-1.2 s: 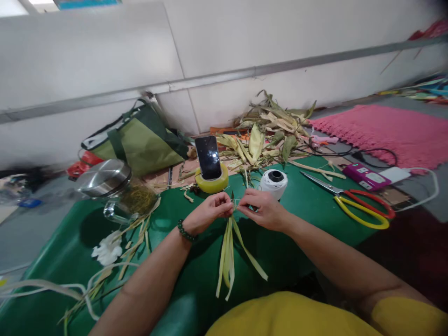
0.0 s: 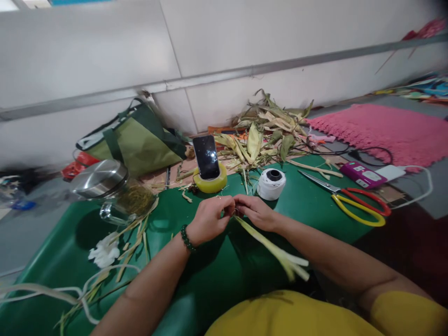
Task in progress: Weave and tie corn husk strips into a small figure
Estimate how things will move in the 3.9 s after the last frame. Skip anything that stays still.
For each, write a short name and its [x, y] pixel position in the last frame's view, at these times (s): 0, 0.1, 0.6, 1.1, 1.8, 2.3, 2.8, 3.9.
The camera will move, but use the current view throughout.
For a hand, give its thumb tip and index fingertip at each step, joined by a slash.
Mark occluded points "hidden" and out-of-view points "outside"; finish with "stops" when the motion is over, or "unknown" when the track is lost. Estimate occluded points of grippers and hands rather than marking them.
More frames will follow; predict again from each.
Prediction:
bunch of pale green corn husk strips: [258, 236] [259, 230] [232, 235] [234, 236] [233, 236] [238, 247] [234, 238] [221, 238]
left hand: [229, 212]/[232, 216] [231, 207]/[232, 215] [228, 203]/[234, 204] [231, 204]/[238, 204] [231, 201]/[235, 191] [230, 200]/[232, 197] [243, 210]/[231, 193] [225, 211]/[232, 194]
right hand: [235, 206]/[231, 210] [233, 207]/[230, 210] [238, 199]/[237, 199] [234, 199]/[237, 203] [240, 199]/[243, 203] [229, 215]/[235, 207] [239, 196]/[243, 192] [238, 204]/[238, 205]

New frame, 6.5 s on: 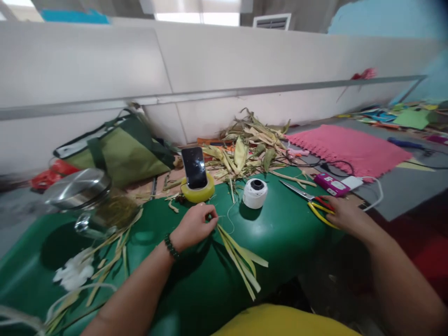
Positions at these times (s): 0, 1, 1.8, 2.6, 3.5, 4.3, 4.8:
bunch of pale green corn husk strips: [232, 248] [216, 253] [218, 262] [219, 259] [182, 174] [185, 196] [193, 193]
scissors with red and yellow handles: [315, 203] [280, 242] [267, 239] [311, 205] stops
left hand: [217, 218]/[215, 223] [218, 219]/[211, 224] [222, 227]/[217, 232] [237, 199]/[234, 207] [194, 188]/[193, 194] [207, 213]/[209, 213] [207, 206]/[209, 210]
right hand: [328, 209]/[318, 201] [280, 265]/[264, 230] [262, 259]/[257, 236] [309, 203]/[314, 208] [252, 170]/[246, 188] [201, 182]/[210, 194] [200, 194]/[207, 201]

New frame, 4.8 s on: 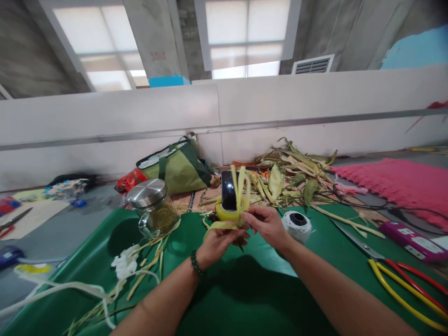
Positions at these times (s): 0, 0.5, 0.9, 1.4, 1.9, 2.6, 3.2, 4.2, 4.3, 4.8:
bunch of pale green corn husk strips: [238, 213] [233, 220] [237, 212] [241, 221] [245, 220] [235, 217] [239, 221] [240, 218] [242, 218] [238, 226]
left hand: [246, 229]/[246, 234] [229, 215]/[229, 224] [240, 219]/[241, 227] [248, 231]/[247, 236] [243, 228]/[248, 237] [243, 233]/[240, 238] [246, 226]/[248, 240] [243, 230]/[243, 243] stops
right hand: [241, 215]/[246, 224] [239, 236]/[234, 236] [245, 213]/[242, 214] [242, 212]/[244, 217] [253, 201]/[250, 213] [251, 201]/[258, 203] [243, 222]/[244, 222] [240, 216]/[243, 220] [239, 217]/[247, 227] [245, 212]/[247, 218]

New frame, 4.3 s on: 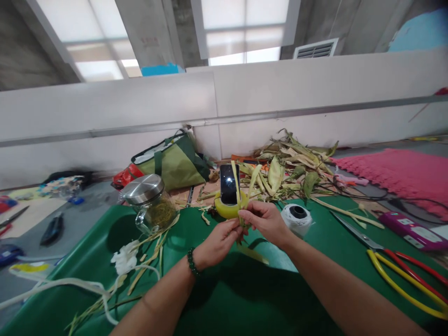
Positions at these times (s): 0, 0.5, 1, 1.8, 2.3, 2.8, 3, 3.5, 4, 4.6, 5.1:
bunch of pale green corn husk strips: [242, 213] [236, 221] [232, 213] [225, 214] [238, 229] [242, 227] [244, 222] [241, 227] [231, 213] [240, 224] [236, 221]
left hand: [245, 227]/[246, 238] [245, 226]/[245, 235] [234, 215]/[231, 218] [236, 213]/[236, 228] [245, 230]/[248, 248] [243, 225]/[246, 234] [239, 221]/[241, 228] [240, 221]/[239, 227] [237, 215]/[239, 221] [246, 238]/[250, 249] [241, 217]/[243, 223]
right hand: [238, 212]/[246, 221] [245, 207]/[246, 212] [242, 217]/[242, 221] [236, 248]/[225, 248] [238, 217]/[244, 221] [240, 227]/[236, 230] [240, 222]/[234, 223] [237, 230]/[229, 229] [239, 247]/[226, 249] [235, 222]/[242, 229] [243, 209]/[251, 223]

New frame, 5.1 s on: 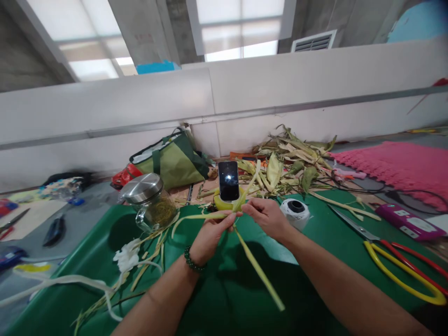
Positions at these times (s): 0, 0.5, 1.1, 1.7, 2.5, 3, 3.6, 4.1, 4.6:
bunch of pale green corn husk strips: [234, 217] [236, 214] [232, 212] [237, 223] [232, 218] [236, 219] [229, 210] [250, 238] [231, 206]
left hand: [239, 213]/[241, 218] [237, 213]/[239, 211] [236, 211]/[236, 210] [250, 228]/[250, 235] [237, 210]/[239, 222] [237, 225]/[244, 220] [227, 208]/[227, 220] [253, 239]/[252, 252] [230, 209]/[229, 219]
right hand: [240, 205]/[249, 218] [241, 199]/[248, 210] [238, 198]/[245, 214] [233, 214]/[243, 223] [238, 209]/[237, 205] [247, 211]/[242, 215] [250, 216]/[253, 224] [262, 181]/[262, 194] [258, 202]/[256, 205]

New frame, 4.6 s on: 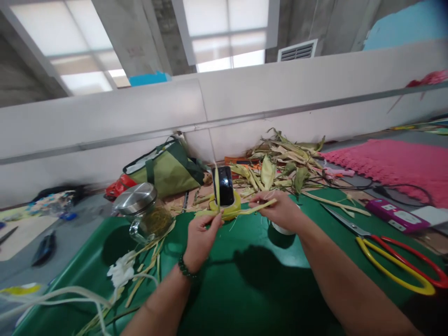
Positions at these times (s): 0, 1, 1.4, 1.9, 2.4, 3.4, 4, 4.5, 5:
bunch of pale green corn husk strips: [225, 212] [232, 244] [223, 235] [233, 217] [232, 236] [228, 221] [219, 235] [226, 223] [223, 223]
left hand: [224, 215]/[224, 225] [239, 232]/[239, 233] [233, 227]/[225, 226] [241, 233]/[238, 233] [234, 234]/[236, 231] [229, 218]/[231, 225] [240, 228]/[237, 236] [229, 218]/[231, 215] [229, 219]/[226, 212]
right hand: [251, 206]/[249, 210] [245, 240]/[237, 247] [224, 250]/[217, 240] [232, 220]/[234, 221] [235, 223]/[221, 219] [237, 221]/[232, 226] [225, 244]/[222, 227] [231, 223]/[233, 224] [229, 226]/[232, 229]

